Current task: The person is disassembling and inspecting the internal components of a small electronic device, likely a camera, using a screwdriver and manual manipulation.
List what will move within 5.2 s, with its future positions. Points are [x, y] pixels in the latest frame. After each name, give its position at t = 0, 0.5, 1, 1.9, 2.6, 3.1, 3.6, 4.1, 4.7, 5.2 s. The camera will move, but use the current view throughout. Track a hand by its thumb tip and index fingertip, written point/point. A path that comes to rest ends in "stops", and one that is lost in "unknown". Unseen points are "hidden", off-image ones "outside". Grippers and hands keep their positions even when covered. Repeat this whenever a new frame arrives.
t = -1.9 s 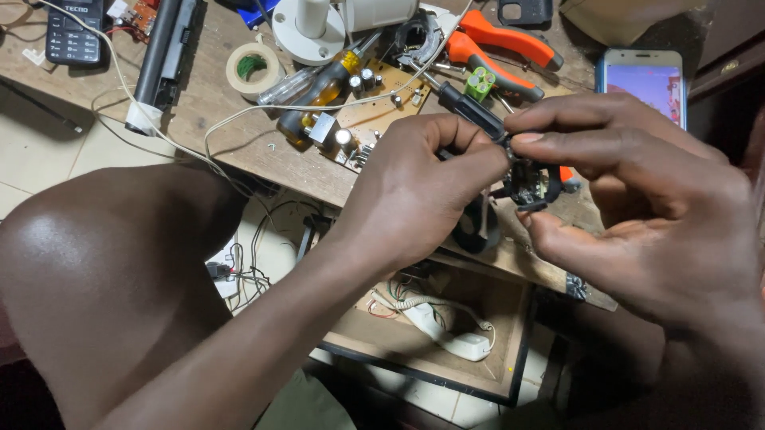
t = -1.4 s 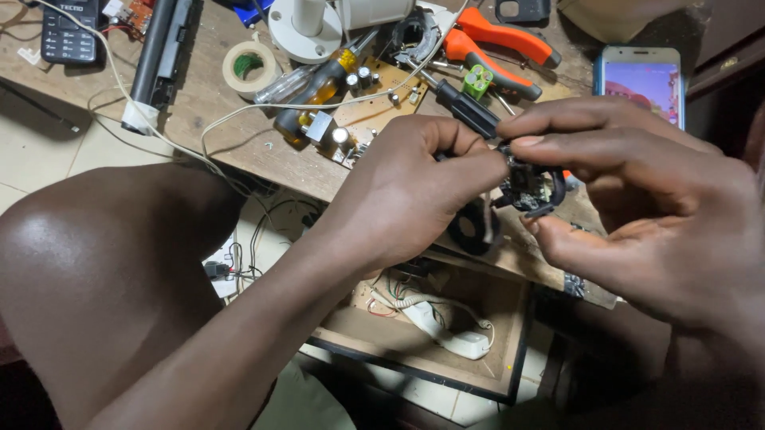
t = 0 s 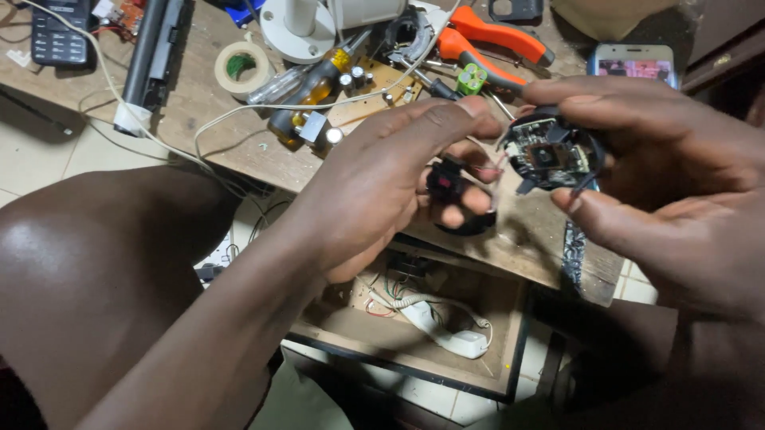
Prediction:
camera circuit board in round black frame: [550, 153] [521, 133] [467, 93] [477, 85] [481, 108] [482, 134] [478, 112] [474, 109] [474, 121] [479, 115]
black LED ring board: [469, 219] [473, 214] [445, 164] [465, 174] [472, 191] [470, 201] [473, 205] [477, 202] [478, 206] [486, 208]
small black lens module with wire: [446, 182] [479, 216] [457, 158] [498, 149] [530, 150] [556, 177] [558, 175] [560, 176] [564, 182] [573, 174]
left hand: [473, 106]/[505, 142] [496, 177]/[518, 146] [442, 121]/[461, 113] [455, 109]/[472, 117] [451, 93]/[490, 121] [473, 111]/[438, 164] [489, 132]/[450, 154] [502, 122]/[499, 101] [522, 134]/[496, 107] [506, 124]/[499, 105]
right hand: [564, 203]/[575, 117] [551, 159]/[572, 113] [454, 179]/[483, 140] [505, 171]/[509, 122] [551, 142]/[516, 117] [495, 166]/[497, 142] [499, 171]/[508, 155] [502, 165]/[504, 148] [508, 160]/[514, 161] [516, 168]/[510, 147]

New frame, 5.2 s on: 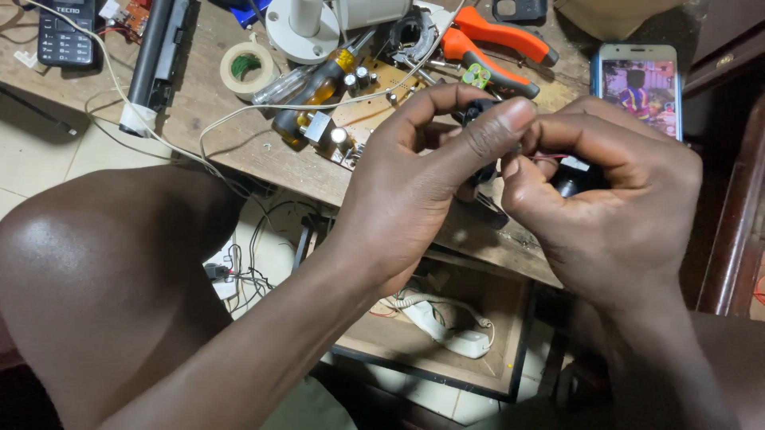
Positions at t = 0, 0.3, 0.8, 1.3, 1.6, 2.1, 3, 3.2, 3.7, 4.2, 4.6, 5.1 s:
camera circuit board in round black frame: [479, 117] [476, 117] [433, 110] [429, 106] [418, 109] [422, 107] [407, 88] [409, 76] [402, 69] [407, 76] [386, 62] [386, 62]
black LED ring board: [486, 209] [481, 204] [457, 177] [449, 167] [441, 165] [446, 168] [416, 159] [408, 152] [397, 149] [408, 157] [414, 109] [414, 109]
small black lens module with wire: [573, 176] [573, 171] [688, 157] [563, 169] [537, 169] [537, 163] [521, 174] [517, 175] [516, 172] [521, 166] [516, 159] [510, 157]
left hand: [506, 126]/[499, 107] [513, 129]/[504, 109] [425, 67]/[448, 70] [395, 71]/[447, 51] [384, 69]/[430, 67] [389, 66]/[427, 70] [388, 52]/[409, 83] [399, 53]/[399, 71] [400, 62]/[400, 60] [412, 102]/[386, 49] [460, 128]/[454, 102] [489, 155]/[497, 150]
right hand: [516, 169]/[510, 149] [519, 165]/[517, 150] [616, 145]/[617, 126] [526, 174]/[520, 155] [511, 183]/[510, 143] [522, 180]/[515, 144] [519, 199]/[515, 152] [515, 201]/[516, 158] [514, 198]/[515, 155] [517, 195]/[523, 144] [495, 185]/[515, 130] [490, 183]/[519, 134]

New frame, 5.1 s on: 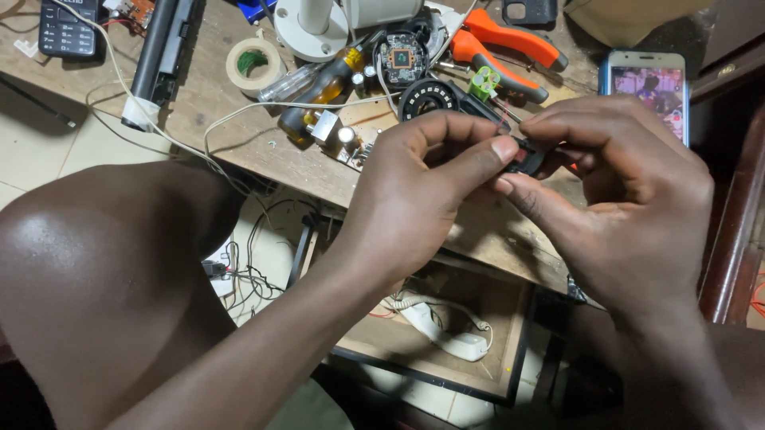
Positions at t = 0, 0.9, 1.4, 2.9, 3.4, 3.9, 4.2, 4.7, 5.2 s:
left hand: [502, 154]/[509, 150] [480, 142]/[505, 150] [492, 153]/[493, 141] [502, 155]/[507, 129] [495, 150]/[531, 136] [499, 156]/[532, 147] [511, 159]/[538, 138] [503, 159]/[516, 128] [502, 176]/[514, 126]
right hand: [500, 182]/[532, 134] [519, 178]/[531, 138] [517, 169]/[534, 135] [531, 159]/[538, 135] [536, 170]/[550, 140] [526, 187]/[542, 161] [551, 162]/[558, 155] [562, 160]/[575, 142] [546, 165]/[550, 148]

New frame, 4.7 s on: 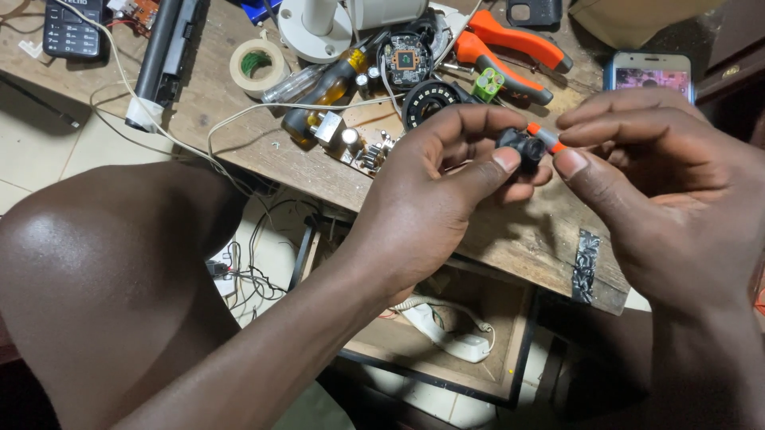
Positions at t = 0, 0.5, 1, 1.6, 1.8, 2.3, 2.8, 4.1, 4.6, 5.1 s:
small black lens module with wire: [521, 149] [525, 147] [529, 156] [523, 161] [523, 155] [470, 105] [450, 85] [487, 146] [496, 147] [497, 147]
orange and grey precision screwdriver: [546, 137] [546, 137] [546, 137] [546, 137] [546, 137] [553, 144] [553, 155] hidden [665, 133] [670, 134]
left hand: [509, 161]/[521, 131] [508, 179]/[521, 128] [520, 180]/[521, 149] [518, 184]/[517, 157] [518, 179]/[513, 147] [470, 120]/[465, 88] [447, 97]/[443, 61] [510, 171]/[504, 140] [514, 170]/[510, 140] [517, 169]/[513, 142]
right hand: [568, 162]/[581, 144] [552, 168]/[556, 151] [556, 171]/[555, 164] [545, 163]/[552, 157] [552, 157]/[558, 150] [568, 154]/[571, 130] [563, 166]/[567, 140] [741, 154]/[745, 71] [612, 146]/[660, 101] [613, 150]/[659, 105]

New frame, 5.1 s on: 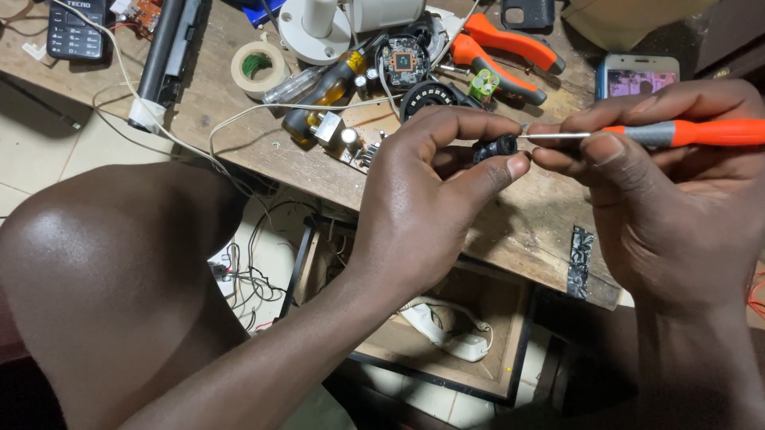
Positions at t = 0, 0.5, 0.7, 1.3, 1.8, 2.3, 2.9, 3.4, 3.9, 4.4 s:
small black lens module with wire: [495, 148] [494, 149] [492, 149] [494, 142] [498, 136] [504, 134] [499, 136] [505, 137] [497, 144] [492, 148]
orange and grey precision screwdriver: [663, 134] [657, 143] [653, 143] [645, 136] [634, 137] [656, 128] [655, 133] [655, 130] [665, 131] [657, 139]
left hand: [515, 169]/[511, 143] [511, 168]/[509, 140] [511, 168]/[506, 144] [513, 164]/[508, 133] [513, 158]/[512, 124] [518, 157]/[521, 115] [513, 157]/[518, 118] [521, 161]/[523, 118] [515, 165]/[515, 138] [516, 164]/[510, 145]
right hand: [608, 150]/[653, 106] [595, 156]/[650, 108] [590, 155]/[643, 113] [581, 146]/[607, 128] [583, 143]/[609, 123] [613, 132]/[630, 109] [597, 137]/[616, 121] [599, 137]/[621, 117] [605, 142]/[634, 114] [590, 149]/[615, 123]

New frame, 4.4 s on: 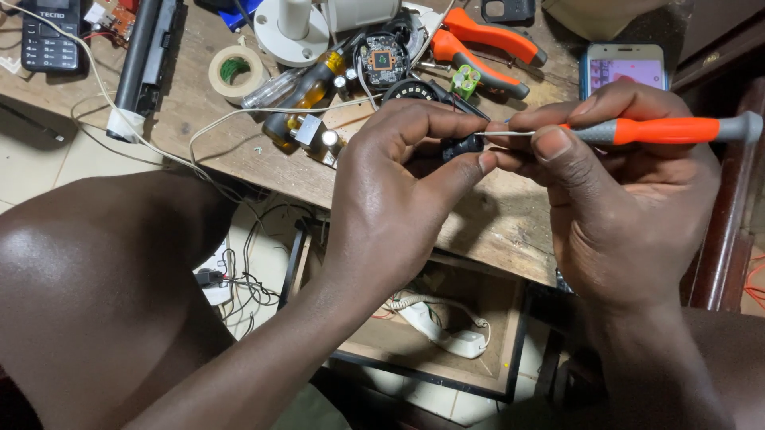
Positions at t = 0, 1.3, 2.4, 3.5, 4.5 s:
small black lens module with wire: [463, 146] [465, 142] [476, 136] [406, 108] [303, 6]
orange and grey precision screwdriver: [622, 131] [623, 131] [618, 130] [618, 132] [384, 108]
left hand: [487, 161]/[481, 143] [482, 163]/[481, 129] [489, 163]/[487, 124] [436, 109]/[444, 87] outside
right hand: [557, 144]/[582, 117] [550, 137]/[591, 110] [560, 134]/[595, 109] [539, 129]/[554, 127] [468, 167]/[457, 164]

